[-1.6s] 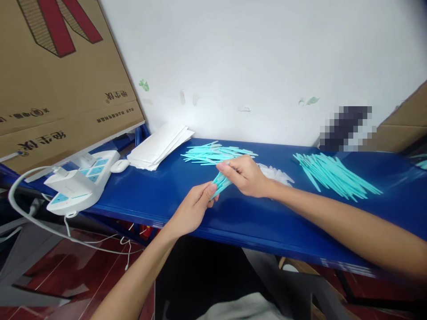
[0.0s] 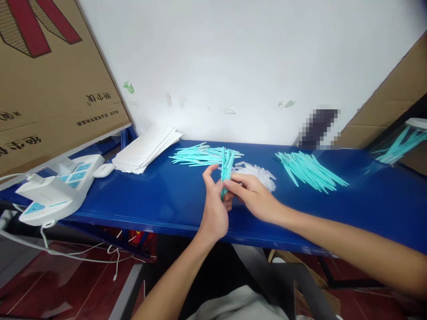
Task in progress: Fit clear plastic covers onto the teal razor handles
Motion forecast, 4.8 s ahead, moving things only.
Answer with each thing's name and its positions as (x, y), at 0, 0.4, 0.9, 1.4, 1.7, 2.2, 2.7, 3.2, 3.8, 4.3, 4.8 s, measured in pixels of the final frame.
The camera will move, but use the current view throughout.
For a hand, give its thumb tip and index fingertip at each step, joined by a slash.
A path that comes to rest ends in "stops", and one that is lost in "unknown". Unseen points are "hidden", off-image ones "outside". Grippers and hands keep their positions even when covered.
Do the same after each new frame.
bunch of teal razor handles: (226, 173) (274, 183) (304, 160) hidden hidden hidden hidden hidden hidden hidden hidden
bunch of teal razor handles: hidden hidden hidden hidden hidden hidden hidden hidden (205, 167) (197, 172) (180, 191)
left hand: (224, 178)/(218, 168) (252, 180)/(260, 176) unknown
right hand: (221, 185)/(226, 194) (274, 180)/(267, 190) (305, 159)/(316, 163) (298, 164)/(299, 159) (289, 167)/(304, 170) (282, 167)/(293, 170) (248, 154)/(257, 158) (231, 159)/(235, 160) (215, 163)/(216, 165) (222, 167)/(227, 171) (203, 194)/(207, 195)

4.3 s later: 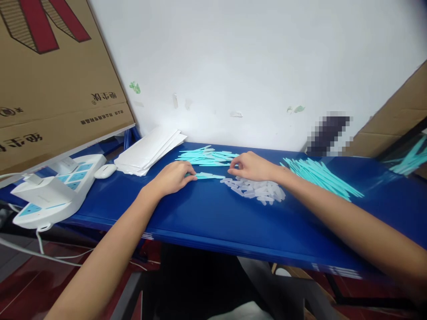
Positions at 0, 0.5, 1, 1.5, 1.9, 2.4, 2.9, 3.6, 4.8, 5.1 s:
bunch of teal razor handles: (202, 176) (185, 196) (195, 204) (202, 204) (205, 197) (206, 198) (214, 203) (208, 196) (219, 196) (219, 196)
left hand: (198, 178)/(196, 178) (189, 198)/(190, 196) (195, 205)/(199, 207) (202, 205)/(204, 206) (203, 200)/(205, 197) (204, 203)/(201, 203) (217, 206)/(211, 210) (210, 201)/(203, 216) (218, 200)/(218, 187) (221, 202)/(222, 188)
right hand: (229, 172)/(234, 177) (209, 201)/(213, 202) (215, 212)/(213, 209) (219, 210)/(222, 210) (220, 195)/(218, 204) (218, 191)/(208, 191) (227, 197)/(220, 198) (221, 199)/(218, 186) (228, 189)/(222, 192) (229, 189)/(225, 193)

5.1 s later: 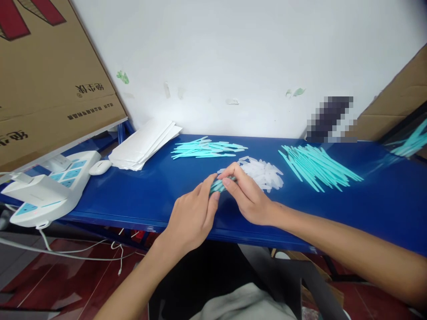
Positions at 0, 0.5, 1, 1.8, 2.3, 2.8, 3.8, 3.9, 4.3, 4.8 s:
bunch of teal razor handles: (215, 187) (214, 194) (218, 193) (219, 190) (220, 189) (221, 189) (219, 186) (218, 185) (225, 190) (227, 198)
handful of clear plastic covers: hidden hidden hidden hidden hidden hidden (279, 145) (266, 154) hidden hidden
left hand: (216, 192)/(218, 178) (218, 202)/(208, 217) (223, 198)/(217, 214) (221, 196)/(213, 213) (221, 196)/(213, 212) (222, 195)/(211, 211) (218, 193)/(209, 211) (218, 193)/(209, 210) (222, 194)/(218, 216) (224, 202)/(220, 221)
right hand: (224, 178)/(221, 182) (226, 185)/(222, 188) (222, 179)/(240, 190) (224, 174)/(245, 188) (223, 171)/(244, 187) (220, 171)/(244, 185) (271, 127)/(280, 150) (262, 140)/(277, 158) (249, 158)/(256, 166) (240, 183)/(235, 188)

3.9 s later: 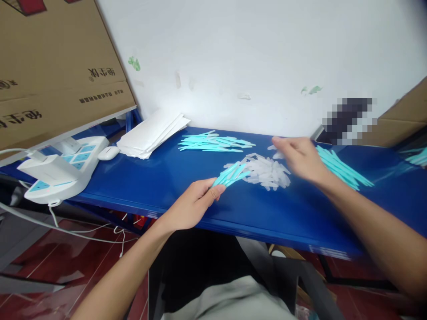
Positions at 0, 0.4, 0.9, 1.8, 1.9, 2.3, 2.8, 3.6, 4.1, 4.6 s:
bunch of teal razor handles: (226, 178) (233, 183) (234, 191) (230, 184) (230, 182) (218, 170) (238, 155) (306, 161) hidden hidden
left hand: (226, 185)/(215, 202) (230, 187)/(224, 208) (231, 195)/(224, 213) (229, 188)/(224, 206) (228, 186)/(223, 204) (211, 173)/(219, 172) (236, 163)/(225, 149) (214, 133)/(212, 135) (223, 149)/(224, 140) (219, 152)/(220, 148)
right hand: (274, 136)/(287, 156) (257, 154)/(263, 163) (249, 177)/(243, 182) (265, 157)/(265, 164) (261, 159)/(260, 165) (261, 156)/(258, 162) (237, 169)/(243, 179) (299, 169)/(310, 180) (296, 161)/(315, 169) (268, 145)/(271, 153)

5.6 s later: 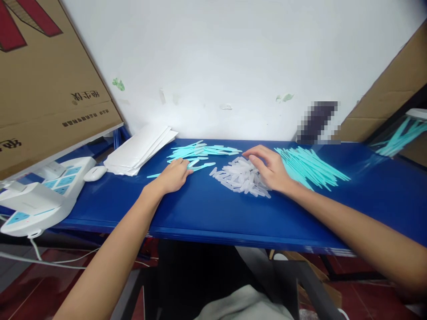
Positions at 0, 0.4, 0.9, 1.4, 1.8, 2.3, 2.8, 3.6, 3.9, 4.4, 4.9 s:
bunch of teal razor handles: (187, 168) (189, 156) (199, 183) (192, 206) (201, 217) (207, 213) (209, 214) (218, 227) (218, 219) (216, 230) (220, 208)
left hand: (193, 170)/(189, 171) (186, 168)/(184, 169) (208, 181)/(212, 189) (207, 190)/(209, 202) (214, 195)/(217, 215) (210, 186)/(215, 185) (207, 187)/(210, 179) (221, 197)/(224, 199) (220, 193)/(226, 204) (221, 219)/(235, 213) (224, 201)/(231, 201)
right hand: (250, 157)/(243, 159) (241, 175)/(240, 169) (222, 159)/(233, 170) (204, 181)/(223, 188) (210, 188)/(222, 201) (226, 180)/(240, 196) (224, 183)/(241, 196) (220, 198)/(238, 207) (227, 190)/(233, 205) (227, 196)/(238, 209) (236, 182)/(243, 197)

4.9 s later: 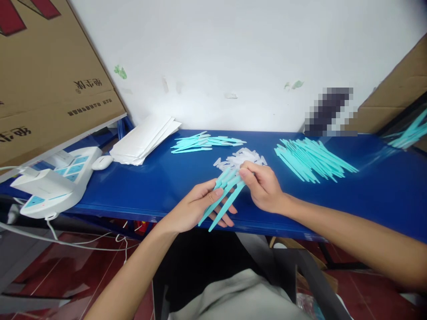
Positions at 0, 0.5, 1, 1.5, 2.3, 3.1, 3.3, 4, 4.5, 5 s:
bunch of teal razor handles: (223, 196) (226, 190) (230, 190) (228, 191) (227, 188) (228, 191) (227, 189) (227, 183) (190, 163) (197, 163)
left hand: (228, 189)/(235, 189) (233, 188)/(237, 200) (234, 191)/(239, 203) (228, 183)/(237, 202) (225, 189)/(218, 202) (231, 193)/(225, 207) (230, 190)/(224, 208) (214, 179)/(208, 199) (193, 164)/(189, 183) (209, 154)/(205, 170)
right hand: (240, 170)/(247, 185) (238, 171)/(250, 181) (237, 174)/(244, 188) (237, 178)/(248, 192) (234, 175)/(247, 193) (233, 178)/(247, 195) (232, 177)/(236, 198) (248, 149)/(267, 167) (246, 142)/(264, 156) (240, 153)/(249, 163)

